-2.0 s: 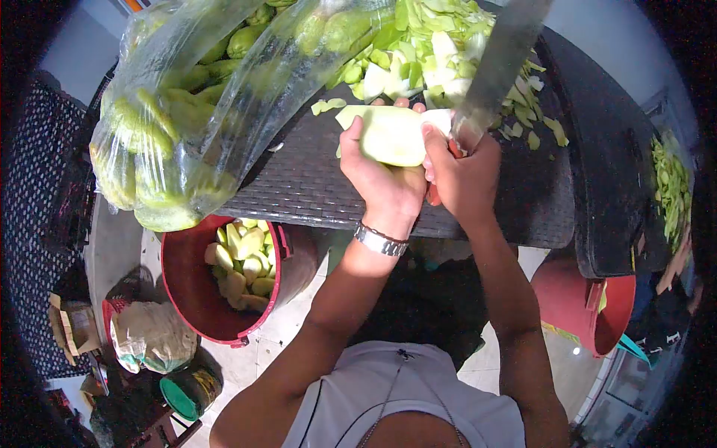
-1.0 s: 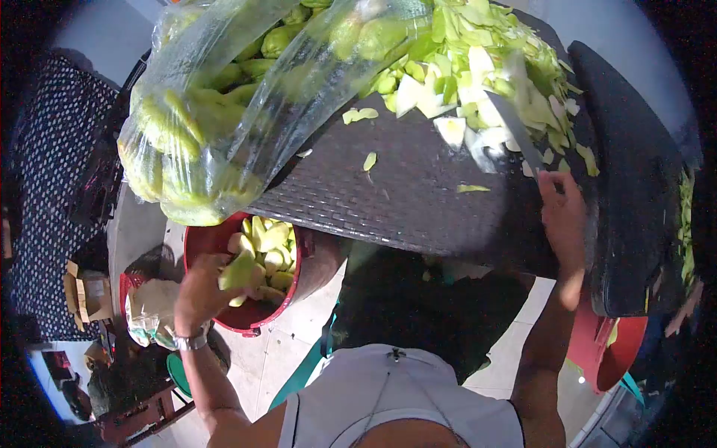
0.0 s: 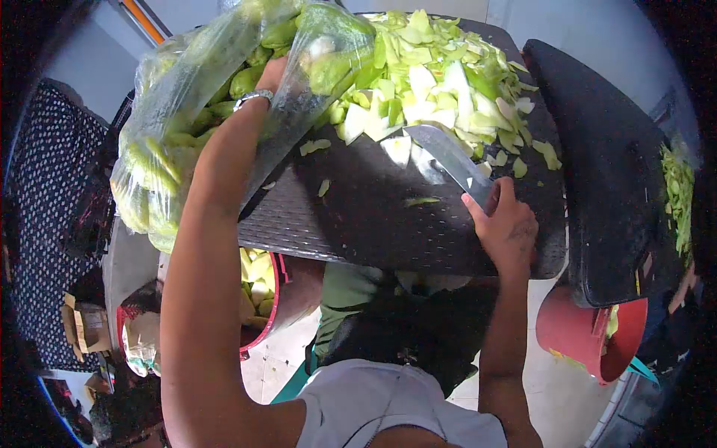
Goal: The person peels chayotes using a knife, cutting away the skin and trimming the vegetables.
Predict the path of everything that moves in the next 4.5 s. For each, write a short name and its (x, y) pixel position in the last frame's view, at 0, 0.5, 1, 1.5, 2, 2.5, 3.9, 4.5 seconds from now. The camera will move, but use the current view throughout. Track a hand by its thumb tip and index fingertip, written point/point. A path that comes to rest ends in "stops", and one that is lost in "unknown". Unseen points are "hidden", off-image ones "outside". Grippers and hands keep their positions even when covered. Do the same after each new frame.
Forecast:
large knife with red handle: (462, 170) (462, 167) (510, 219) (458, 218) (448, 213) (439, 209) (532, 190) (542, 186)
green chayote: hidden (256, 23) (412, 188) (419, 189) (425, 194) (401, 207) hidden (367, 199)
sprouted chayote end piece: hidden hidden (461, 185) (460, 179) (448, 170) (446, 186) (461, 162) hidden
left hand: (302, 78)/(299, 64) (263, 19)/(270, 21) (423, 216)/(407, 166) (426, 192)/(403, 167) (428, 204)/(406, 165) (411, 229)/(389, 184) (449, 201)/(438, 167) (391, 21)/(375, 11)
right hand: (469, 200)/(498, 193) (468, 199)/(498, 189) (506, 253)/(502, 251) (463, 263)/(469, 264) (436, 230)/(446, 226) (448, 238)/(451, 248) (516, 211)/(522, 221) (525, 210)/(526, 221)

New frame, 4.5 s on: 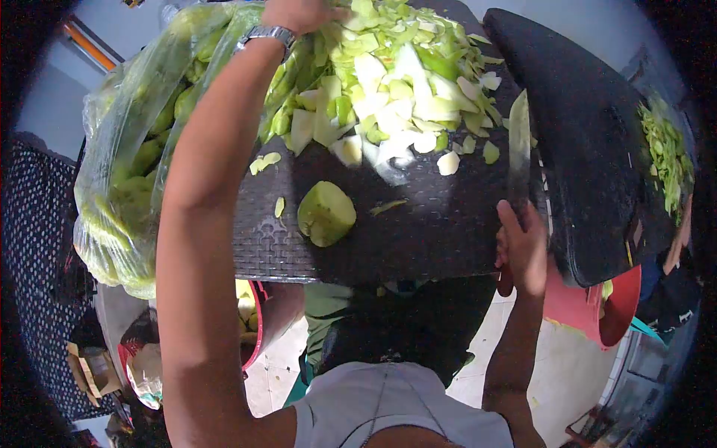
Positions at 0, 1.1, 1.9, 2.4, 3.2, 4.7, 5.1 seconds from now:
large knife with red handle: (519, 174) (528, 179) (364, 263) (376, 215) (356, 259) (344, 186) (325, 185)
green chayote: (326, 213) (363, 185) (398, 207) (402, 221) (393, 208) (374, 192) (350, 179)
left hand: (329, 10)/(310, 3) (322, 151)/(379, 153) (367, 173)/(407, 179) (368, 193)/(390, 185) (362, 179)/(387, 182) (344, 169)/(356, 164) (310, 151)/(327, 140)
right hand: (501, 202)/(504, 213) (504, 213)/(506, 205) (390, 296)/(415, 209) (398, 268)/(440, 171) (387, 287)/(413, 196) (384, 232)/(394, 167) (387, 218)/(371, 161)

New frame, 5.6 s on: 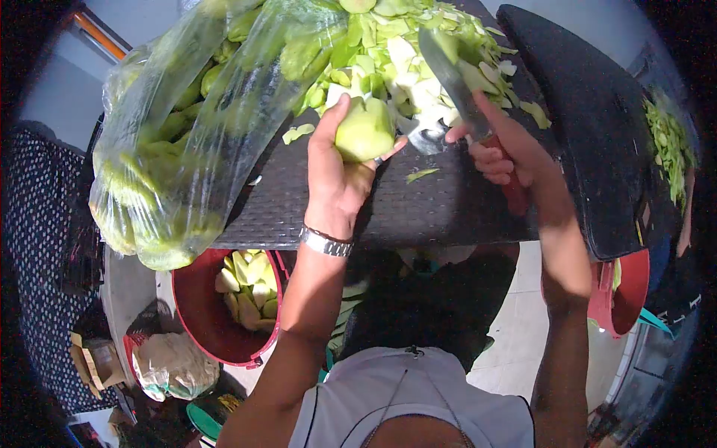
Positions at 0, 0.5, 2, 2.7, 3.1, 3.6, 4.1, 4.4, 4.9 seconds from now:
large knife with red handle: (465, 103) (374, 142) (361, 168) (398, 127) (470, 147) (373, 180) (382, 157) (406, 133) (435, 94)
green chayote: (364, 130) (404, 133) (391, 145) (405, 163) (389, 150) (404, 151) (412, 170) (423, 180) (394, 144)
left hand: (341, 99)/(364, 96) (371, 118)/(386, 111) (365, 131)/(374, 123) (388, 147)/(386, 135) (361, 129)/(382, 120) (372, 140)/(385, 124) (388, 144)/(396, 132) (401, 153)/(408, 146) (366, 113)/(391, 111)
right hand: (474, 96)/(454, 141) (396, 188)/(426, 114) (415, 198)/(414, 122) (440, 163)/(420, 151) (448, 131)/(447, 126) (409, 220)/(434, 132) (422, 203)/(430, 129) (435, 184)/(444, 128) (442, 113)/(454, 97)

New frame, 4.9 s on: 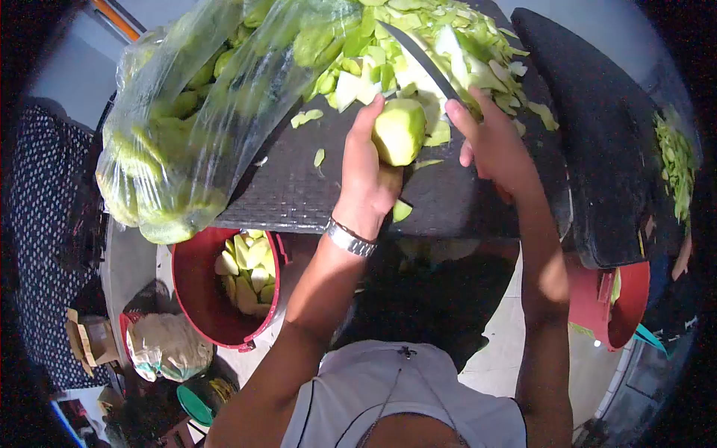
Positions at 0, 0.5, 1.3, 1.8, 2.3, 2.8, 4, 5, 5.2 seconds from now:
large knife with red handle: (443, 85) (384, 154) (377, 160) (394, 132) (422, 102) (385, 150) (383, 132) (376, 156) (381, 159)
green chayote: (399, 131) (412, 134) (420, 137) (421, 153) (407, 132) (419, 133) (418, 147) (408, 130) (417, 136)
left hand: (373, 98)/(398, 99) (380, 118)/(406, 119) (389, 122)/(409, 120) (403, 127)/(401, 122) (372, 98)/(402, 98) (390, 110)/(410, 114) (388, 126)/(401, 117) (375, 105)/(411, 106) (392, 111)/(421, 114)
right hand: (448, 103)/(462, 90) (414, 201)/(444, 119) (422, 199)/(446, 117) (426, 180)/(439, 123) (436, 134)/(455, 93) (420, 192)/(444, 117) (416, 178)/(431, 107) (411, 197)/(441, 119) (413, 202)/(446, 117)

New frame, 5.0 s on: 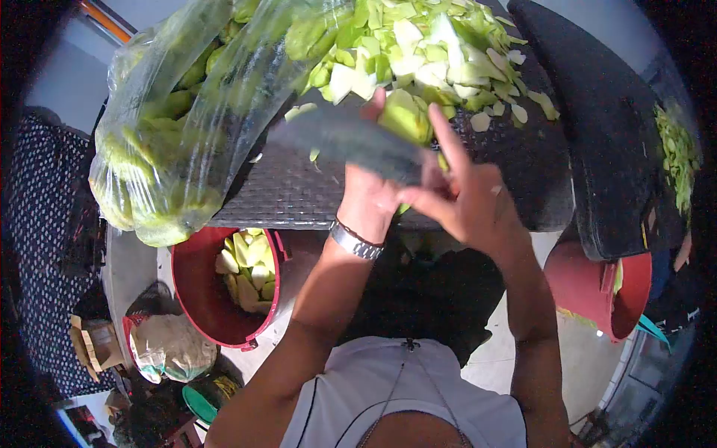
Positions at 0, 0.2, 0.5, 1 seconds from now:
green chayote: (404, 121) (414, 127) (414, 133) (413, 136)
left hand: (370, 96)/(407, 97) (387, 102)/(418, 105) (388, 107)/(421, 107) (381, 124)/(408, 119)
right hand: (410, 191)/(439, 109) (412, 196)/(445, 107) (409, 202)/(442, 116) (427, 188)/(439, 113)

